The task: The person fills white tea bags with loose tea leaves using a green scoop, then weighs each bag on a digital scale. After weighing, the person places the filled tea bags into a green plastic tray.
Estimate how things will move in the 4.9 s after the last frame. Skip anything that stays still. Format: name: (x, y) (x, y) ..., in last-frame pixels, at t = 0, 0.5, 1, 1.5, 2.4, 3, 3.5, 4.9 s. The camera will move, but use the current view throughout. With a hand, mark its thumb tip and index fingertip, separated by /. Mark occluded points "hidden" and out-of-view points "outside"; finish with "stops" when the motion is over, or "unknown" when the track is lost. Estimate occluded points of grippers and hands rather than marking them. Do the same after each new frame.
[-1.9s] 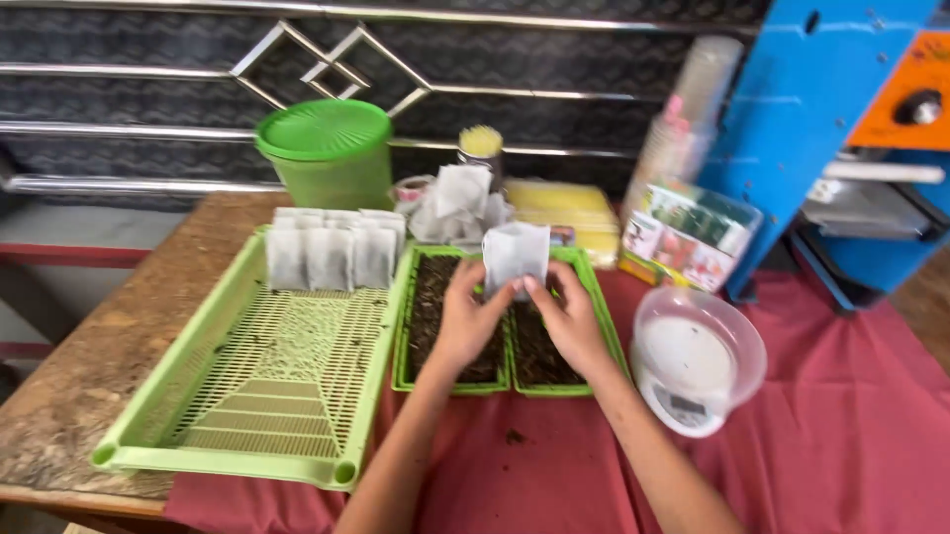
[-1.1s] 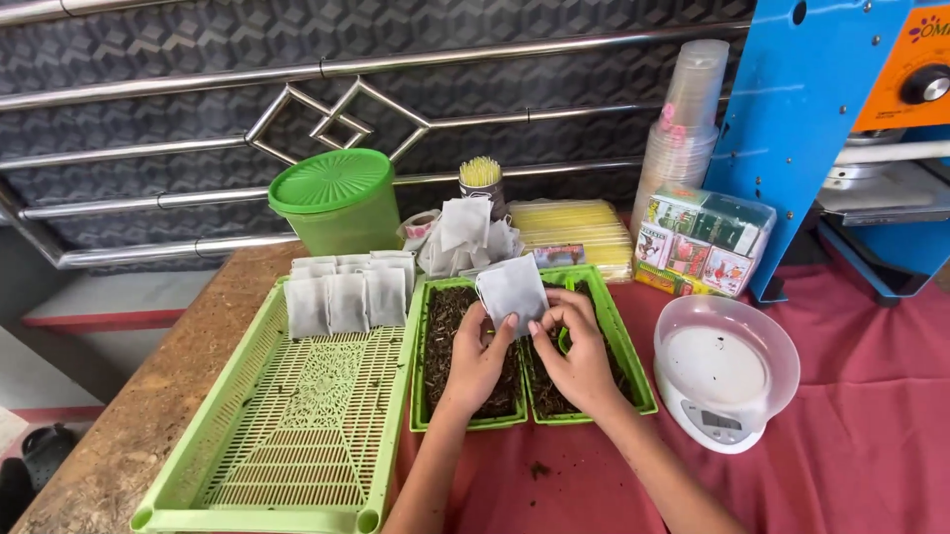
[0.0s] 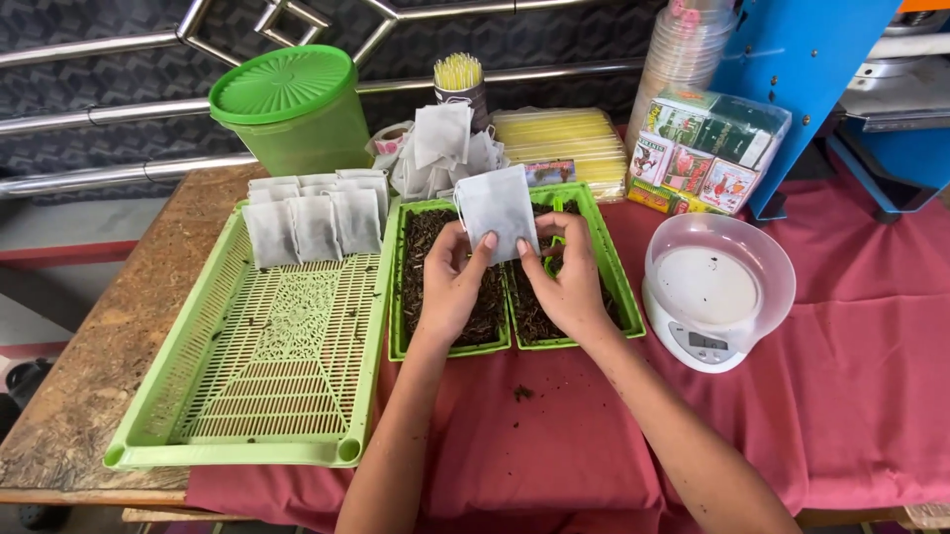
white tea bag: (497, 214) (503, 209) (513, 214) (515, 221) (511, 223) (503, 202) (513, 202) (504, 232)
left hand: (489, 235)/(487, 230) (508, 240)/(505, 236) (494, 240)/(498, 246) (506, 248)/(503, 257) (515, 245)/(511, 246) (493, 240)/(501, 251) (488, 240)/(506, 252) (497, 240)/(498, 244)
right hand: (523, 240)/(538, 226) (529, 237)/(523, 245) (517, 243)/(512, 278) (525, 236)/(518, 240) (526, 237)/(514, 239) (530, 240)/(513, 260) (536, 238)/(521, 246) (519, 249)/(514, 259)

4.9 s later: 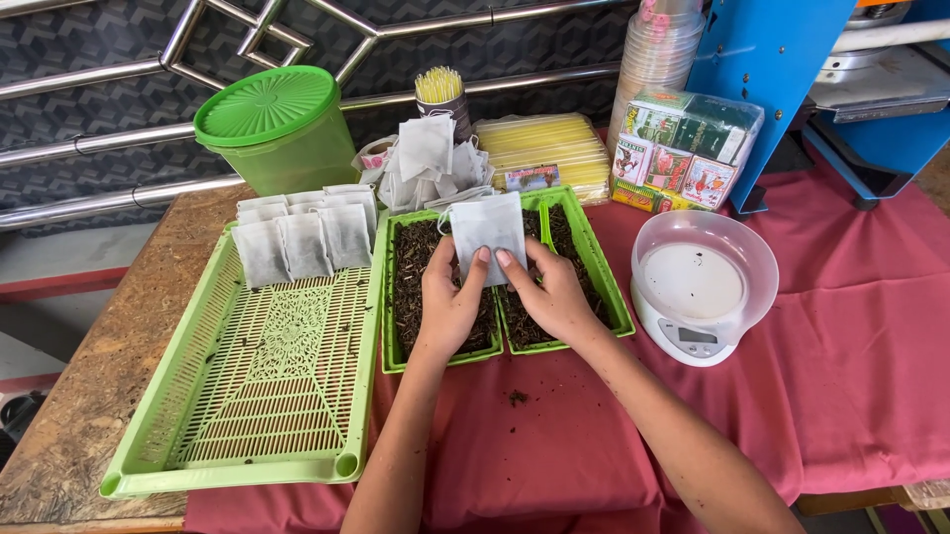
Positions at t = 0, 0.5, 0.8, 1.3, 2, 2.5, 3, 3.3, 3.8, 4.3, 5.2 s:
white tea bag: (488, 237) (492, 226) (497, 220) (496, 213) (516, 217) (504, 213) (495, 211) (484, 217) (487, 221) (483, 214) (499, 238)
left hand: (482, 246)/(483, 249) (497, 248)/(491, 259) (487, 249)/(483, 256) (487, 249)/(480, 255) (503, 253)/(489, 234) (489, 251)/(487, 235) (494, 250)/(490, 233) (486, 245)/(490, 236) (466, 243)/(490, 262) (474, 243)/(469, 229) (498, 266)/(488, 217)
right hand: (504, 253)/(500, 263) (514, 244)/(510, 262) (507, 248)/(499, 257) (534, 233)/(534, 242) (525, 243)/(511, 234) (531, 240)/(502, 244) (519, 247)/(498, 222) (501, 262)/(515, 208) (495, 266)/(517, 202) (495, 262)/(509, 241) (498, 270)/(504, 244)

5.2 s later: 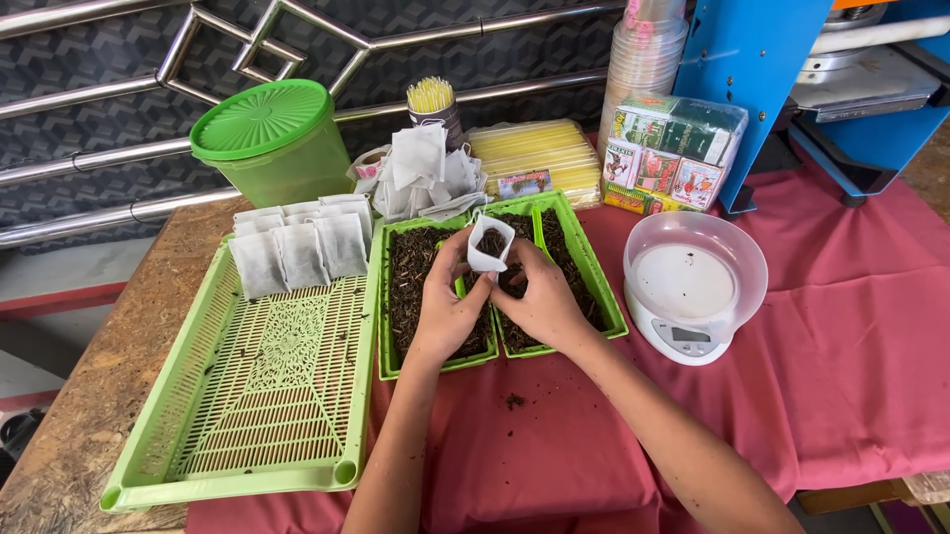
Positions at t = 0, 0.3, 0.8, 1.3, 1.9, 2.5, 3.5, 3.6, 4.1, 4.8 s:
white tea bag: (490, 245) (486, 260) (503, 228) (483, 232) (486, 238) (340, 260) (324, 269) stops
white tea bag: hidden hidden hidden hidden hidden hidden hidden hidden (422, 184) (504, 193)
left hand: (490, 272)/(479, 225) (492, 282)/(485, 226) (491, 266)/(482, 235) (492, 260)/(485, 244) (483, 269)/(459, 260) (333, 292)/(317, 280) (390, 207)/(382, 185) (381, 204)/(378, 195) (383, 196)/(382, 192) (497, 183)/(486, 145)
right hand: (490, 277)/(496, 251) (485, 282)/(497, 244) (513, 258)/(507, 241) (510, 261)/(501, 241) (498, 250)/(504, 242) (329, 252)/(338, 258) (433, 173)/(452, 165) (422, 182)/(449, 166) (421, 163)/(424, 186) (514, 214)/(512, 221)

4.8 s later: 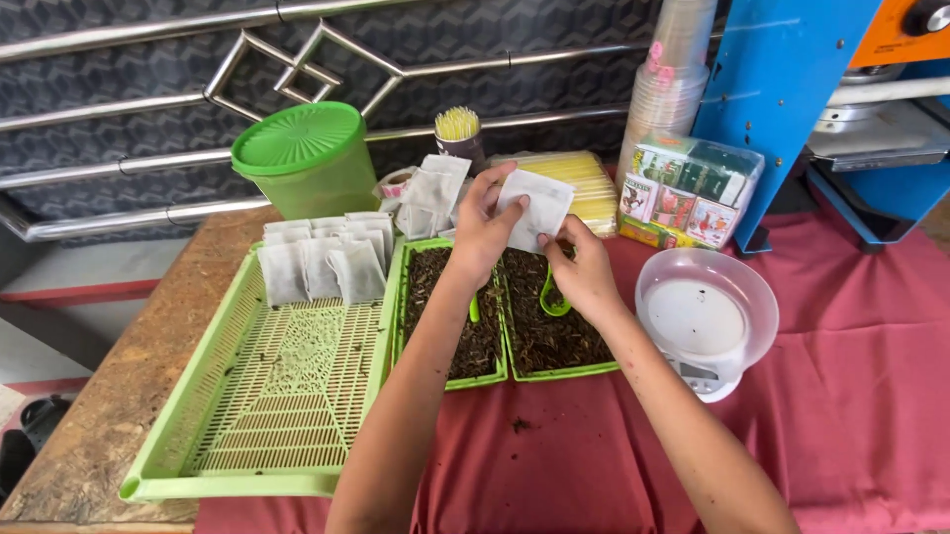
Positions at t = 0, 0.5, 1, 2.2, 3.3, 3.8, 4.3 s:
white tea bag: (533, 209) (528, 277) (523, 274) (527, 280) (498, 266) (509, 265) (501, 267)
left hand: (527, 199)/(519, 165) (525, 265)/(533, 259) (532, 280)/(527, 274) (499, 266)/(502, 264) (476, 262)/(473, 268) (502, 264)/(499, 266) (491, 259)/(488, 262)
right hand: (541, 229)/(539, 235) (569, 254)/(561, 241) (539, 272)/(534, 259) (560, 261)/(549, 256) (517, 309)/(529, 321) (516, 307)/(526, 307) (550, 270)/(548, 285)

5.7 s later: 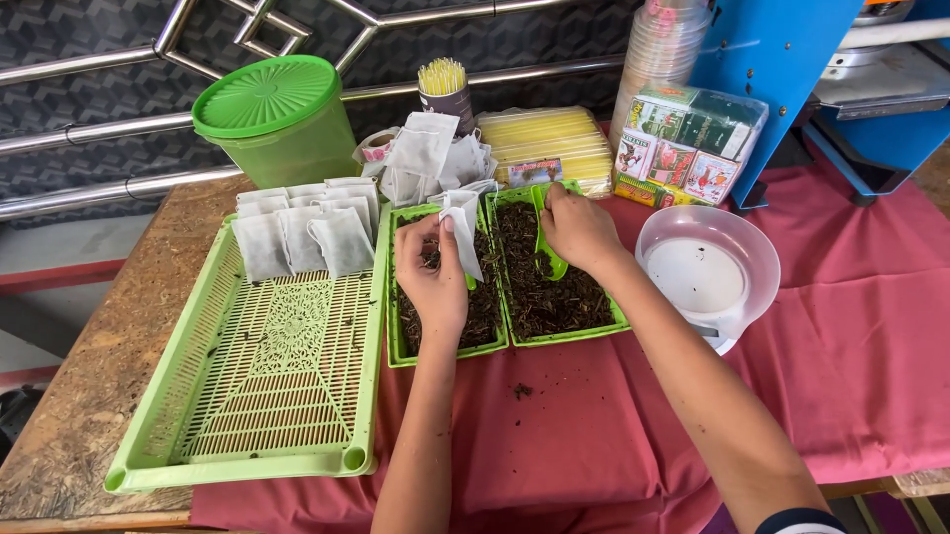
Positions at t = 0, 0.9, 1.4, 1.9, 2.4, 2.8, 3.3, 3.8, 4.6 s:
white tea bag: (462, 230) (472, 236) (485, 236) (486, 231) (488, 241) (497, 245) (495, 248) (500, 252) (511, 255)
green plastic scoop: (545, 237) (549, 214) (545, 217) (550, 226) (550, 224) (560, 202) (545, 213) (549, 214) (555, 215)
left hand: (442, 220)/(445, 214) (451, 224)/(455, 219) (470, 230)/(478, 221) (465, 229)/(472, 208) (475, 236)/(486, 226) (488, 242)/(494, 235) (493, 236)/(499, 229) (519, 243)/(509, 225) (514, 244)/(518, 241)
right hand: (544, 210)/(551, 214) (550, 203)/(545, 198) (542, 214)/(538, 211) (538, 220)/(547, 219) (552, 193)/(559, 196) (566, 168)/(573, 176) (551, 183)/(557, 190) (552, 183)/(555, 192) (552, 190)/(556, 198)

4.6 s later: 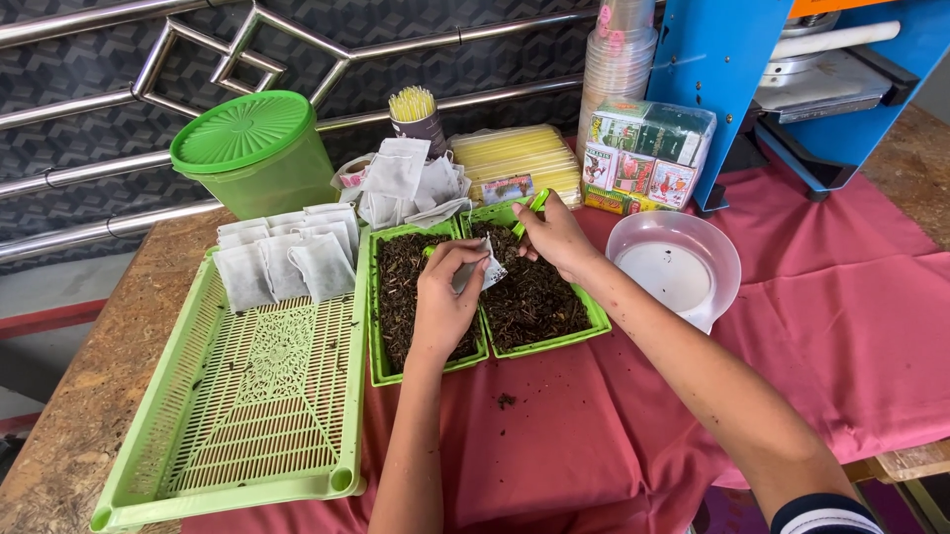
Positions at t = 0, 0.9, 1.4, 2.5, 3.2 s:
white tea bag: (482, 270) (486, 271) (484, 265) (473, 269) (451, 259)
green plastic scoop: (517, 228) (512, 239) (501, 244) (510, 241) (501, 214)
left hand: (485, 259)/(488, 255) (479, 257)/(483, 255) (472, 253)/(476, 249) (445, 247)/(453, 243) (417, 245)/(426, 238)
right hand: (520, 205)/(525, 212) (520, 226)/(516, 233) (497, 242)/(490, 240) (535, 251)/(524, 239) (513, 212)/(507, 203)

